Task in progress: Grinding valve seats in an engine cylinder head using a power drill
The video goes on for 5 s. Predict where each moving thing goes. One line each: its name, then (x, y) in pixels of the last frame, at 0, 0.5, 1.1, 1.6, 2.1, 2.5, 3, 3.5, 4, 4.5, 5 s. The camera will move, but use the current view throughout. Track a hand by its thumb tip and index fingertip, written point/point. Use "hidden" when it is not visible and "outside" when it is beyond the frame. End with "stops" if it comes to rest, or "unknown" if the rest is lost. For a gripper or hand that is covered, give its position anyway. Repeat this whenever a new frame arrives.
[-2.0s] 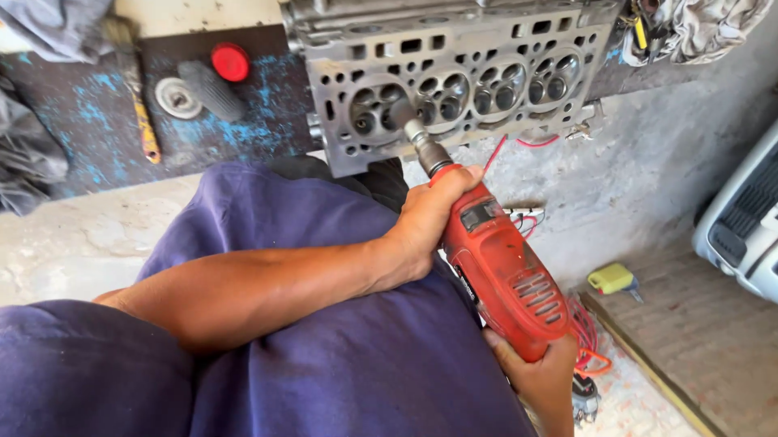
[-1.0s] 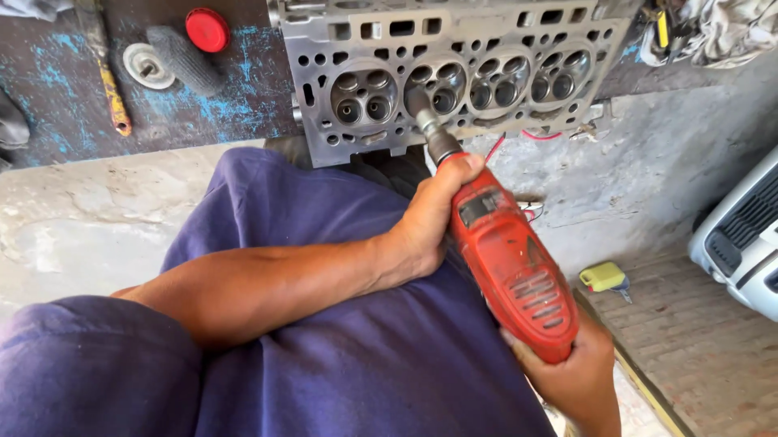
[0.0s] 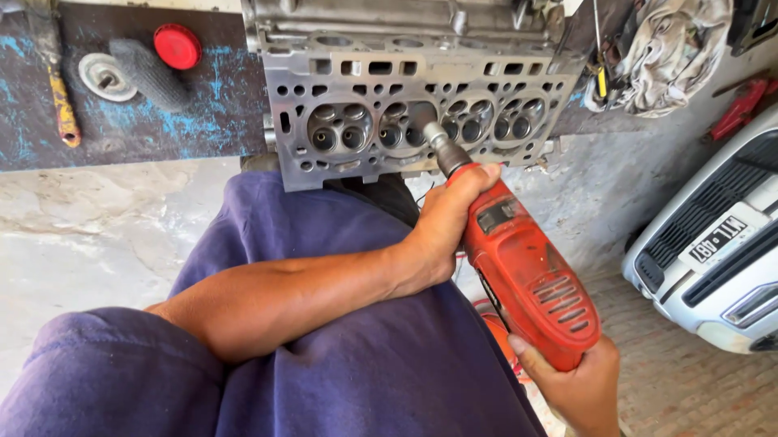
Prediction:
red power drill with grinding attachment: (517, 252) (541, 238) (548, 238) (540, 241) (530, 257) (524, 254) (515, 258) (514, 260) (516, 260) (537, 252) (591, 235)
left hand: (493, 171)/(491, 196) (525, 161)/(509, 193) (528, 159)/(516, 190) (521, 160)/(516, 189) (518, 177)/(510, 200) (518, 174)/(524, 202) (508, 173)/(509, 196) (506, 177)/(509, 199) (508, 178)/(512, 204) (532, 172)/(530, 198) (585, 172)/(569, 190)
right hand: (512, 340)/(535, 330) (546, 324)/(581, 279) (545, 326)/(557, 297) (532, 325)/(545, 297) (521, 341)/(529, 316) (509, 332)/(527, 315) (501, 340)/(520, 322) (504, 342)/(520, 328) (502, 342)/(521, 324) (521, 330)/(540, 314) (579, 298)/(588, 271)

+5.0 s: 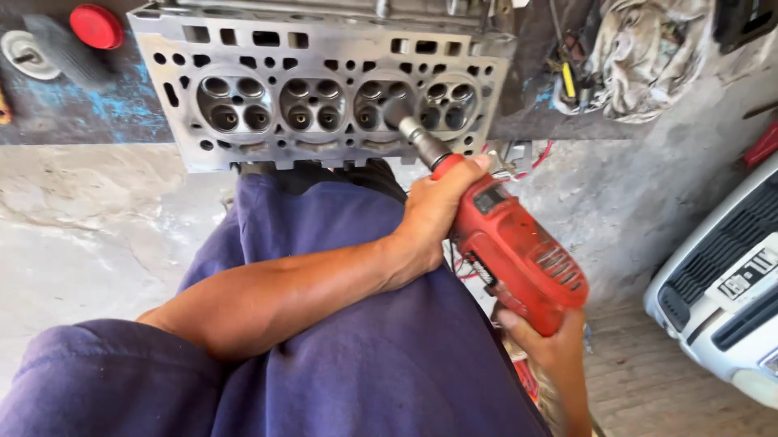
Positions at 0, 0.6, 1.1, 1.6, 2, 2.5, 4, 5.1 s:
red power drill with grinding attachment: (508, 237) (516, 236) (534, 216) (538, 211) (537, 214) (531, 221) (510, 249) (500, 245)
left hand: (485, 161)/(478, 184) (493, 148)/(494, 168) (511, 152)/(494, 174) (514, 147)/(498, 169) (516, 149)/(497, 172) (511, 154)/(494, 175) (489, 156)/(480, 171) (479, 147)/(473, 166)
right hand: (500, 311)/(517, 281) (508, 299)/(541, 258) (543, 287)/(553, 248) (547, 282)/(545, 246) (546, 287)/(544, 250) (537, 294)/(541, 265) (502, 338)/(550, 320) (497, 340)/(550, 317)

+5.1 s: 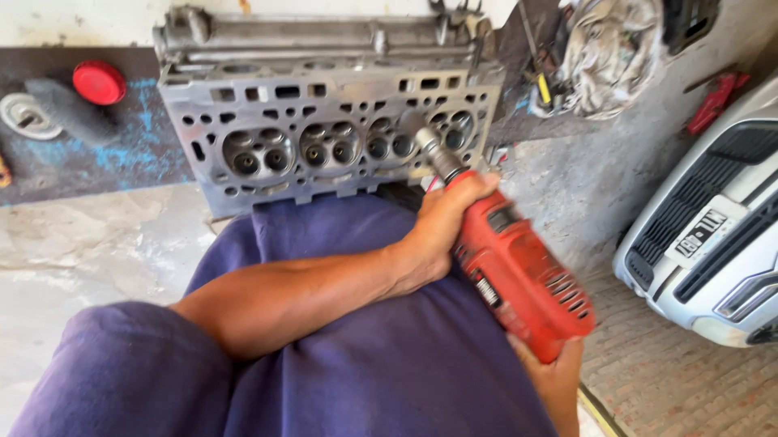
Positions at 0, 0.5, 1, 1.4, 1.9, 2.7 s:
red power drill with grinding attachment: (511, 255) (507, 259) (505, 257) (505, 258) (513, 258) (491, 261)
left hand: (493, 179)/(485, 193) (488, 193)/(481, 209) (487, 188)/(480, 199) (485, 190)/(479, 197) (494, 187)/(485, 203) (471, 182)/(472, 200)
right hand: (511, 335)/(553, 309) (511, 338)/(535, 326) (505, 333)/(532, 321) (501, 327)/(508, 307) (506, 331)/(512, 315) (479, 341)/(493, 334)

